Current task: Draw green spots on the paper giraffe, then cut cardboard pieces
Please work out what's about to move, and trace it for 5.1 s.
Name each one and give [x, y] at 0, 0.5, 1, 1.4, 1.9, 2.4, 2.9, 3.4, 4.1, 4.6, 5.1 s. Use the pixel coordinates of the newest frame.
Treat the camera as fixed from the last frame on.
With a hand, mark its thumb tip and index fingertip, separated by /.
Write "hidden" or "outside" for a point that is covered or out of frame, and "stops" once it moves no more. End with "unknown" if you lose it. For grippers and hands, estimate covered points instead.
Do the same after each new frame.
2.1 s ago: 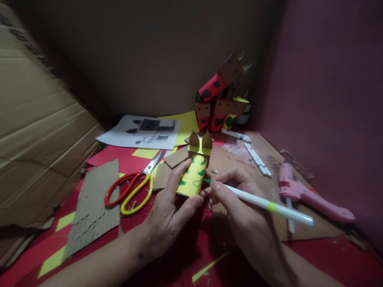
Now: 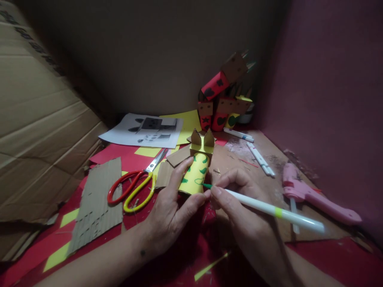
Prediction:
white marker with green tip: [263, 206] [265, 210] [267, 208] [265, 207] [265, 210] [261, 211] [257, 210] [261, 211] [255, 209] [258, 209] [258, 210]
right hand: [215, 186]/[219, 193] [214, 188]/[217, 193] [216, 185]/[219, 189] [216, 188]/[218, 191] [215, 188]/[218, 193] [213, 189]/[216, 195] [209, 187]/[213, 194] stops

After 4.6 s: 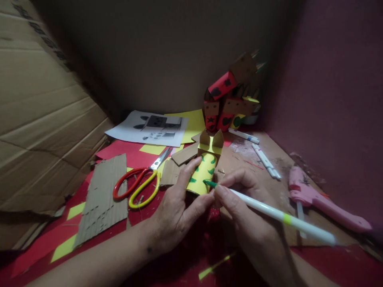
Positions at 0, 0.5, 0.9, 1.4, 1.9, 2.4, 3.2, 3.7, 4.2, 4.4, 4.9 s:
yellow paper giraffe with green spots: [206, 165] [206, 165] [206, 165] [195, 153] [190, 150] [192, 154] [195, 156] stops
white marker with green tip: [269, 210] [270, 211] [279, 213] [265, 194] [237, 190] [233, 201] [236, 201] [237, 201] [237, 203] [245, 199] [246, 198]
left hand: [207, 194]/[202, 159] [208, 194]/[202, 159] [209, 195]/[203, 159] [195, 185]/[187, 148] [183, 179]/[186, 148] [184, 187]/[188, 150] [188, 189]/[189, 147] [190, 189]/[189, 150] [192, 191]/[193, 154] stops
right hand: [218, 185]/[221, 191] [220, 186]/[222, 191] [223, 184]/[227, 182] [215, 181]/[215, 178] [200, 176]/[204, 169] [198, 182]/[204, 178] [198, 179]/[205, 176] [200, 179]/[201, 175] [199, 181]/[202, 177] [204, 180]/[205, 177] [205, 179]/[207, 178]

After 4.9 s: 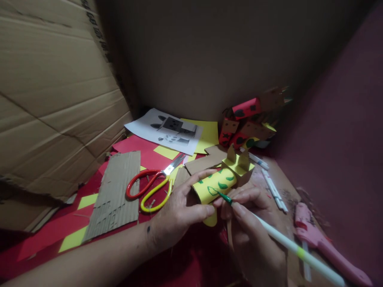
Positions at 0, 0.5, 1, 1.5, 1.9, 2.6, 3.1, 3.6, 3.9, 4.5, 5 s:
white marker with green tip: [280, 238] [277, 236] [275, 238] [277, 238] [273, 242] [271, 256] [273, 249] [269, 248] stops
left hand: [217, 212]/[218, 173] [218, 211]/[217, 171] [218, 212]/[214, 167] [218, 211]/[215, 167] [218, 209]/[216, 172] [220, 204]/[213, 164] [218, 212]/[215, 173] [219, 214]/[216, 171] [217, 212]/[215, 172] [219, 214]/[219, 176] [219, 216]/[218, 176]
right hand: [235, 206]/[236, 204] [232, 202]/[235, 203] [231, 204]/[234, 203] [230, 205]/[233, 205] [230, 208]/[234, 205] [229, 217]/[232, 212] [229, 210]/[231, 211] [226, 211]/[229, 211] [226, 212]/[231, 213] [226, 216]/[231, 217] [225, 213]/[230, 216]

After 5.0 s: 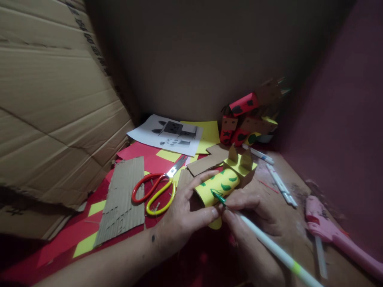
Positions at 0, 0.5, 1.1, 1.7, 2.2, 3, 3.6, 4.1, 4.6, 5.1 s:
left hand: [221, 213]/[218, 174] [222, 213]/[219, 174] [223, 214]/[219, 174] [223, 215]/[221, 174] [223, 213]/[220, 174] [221, 212]/[216, 170] stops
right hand: [226, 210]/[230, 213] [226, 210]/[233, 212] [226, 209]/[231, 210] [227, 209]/[230, 207] [227, 212]/[231, 211] [227, 210]/[231, 210] [228, 208]/[232, 208] [227, 208]/[230, 212] [229, 210]/[227, 213] [228, 208]/[236, 200]

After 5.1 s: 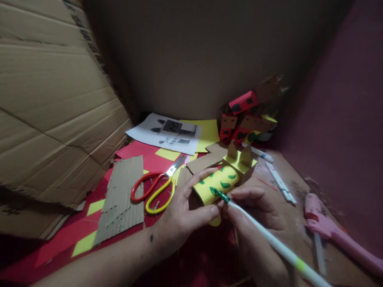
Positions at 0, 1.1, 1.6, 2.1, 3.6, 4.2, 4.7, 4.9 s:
right hand: [228, 206]/[235, 198] [227, 208]/[229, 207] [225, 206]/[232, 211] [227, 206]/[232, 208] [228, 203]/[232, 206] [229, 206]/[233, 209] [230, 205]/[233, 204] [230, 204]/[234, 206]

